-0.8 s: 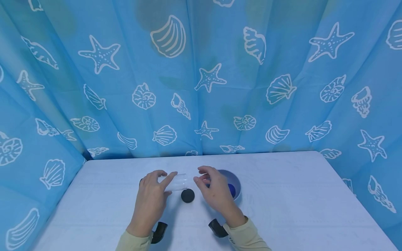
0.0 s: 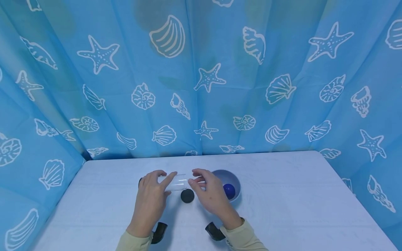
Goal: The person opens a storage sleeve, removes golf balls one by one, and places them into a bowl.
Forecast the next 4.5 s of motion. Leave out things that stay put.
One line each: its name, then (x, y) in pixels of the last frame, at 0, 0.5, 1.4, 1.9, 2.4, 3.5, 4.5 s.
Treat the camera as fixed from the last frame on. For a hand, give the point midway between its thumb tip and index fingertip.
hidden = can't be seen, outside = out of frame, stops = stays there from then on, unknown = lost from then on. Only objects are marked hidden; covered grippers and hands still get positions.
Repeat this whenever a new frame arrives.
blue golf ball: hidden hidden hidden (174, 184) (184, 184) (187, 182) (190, 179)

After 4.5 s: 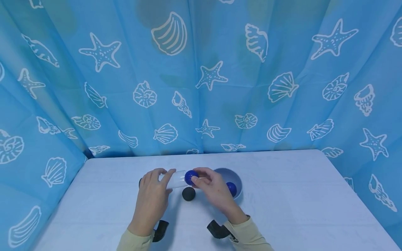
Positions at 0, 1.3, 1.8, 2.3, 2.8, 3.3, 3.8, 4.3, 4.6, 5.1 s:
blue golf ball: (192, 178) (209, 169) (213, 169) (216, 171) (219, 172) (219, 174) (218, 176) (219, 178) stops
right hand: (196, 171) (212, 164) (215, 164) (218, 166) (219, 167) (220, 169) (220, 172) stops

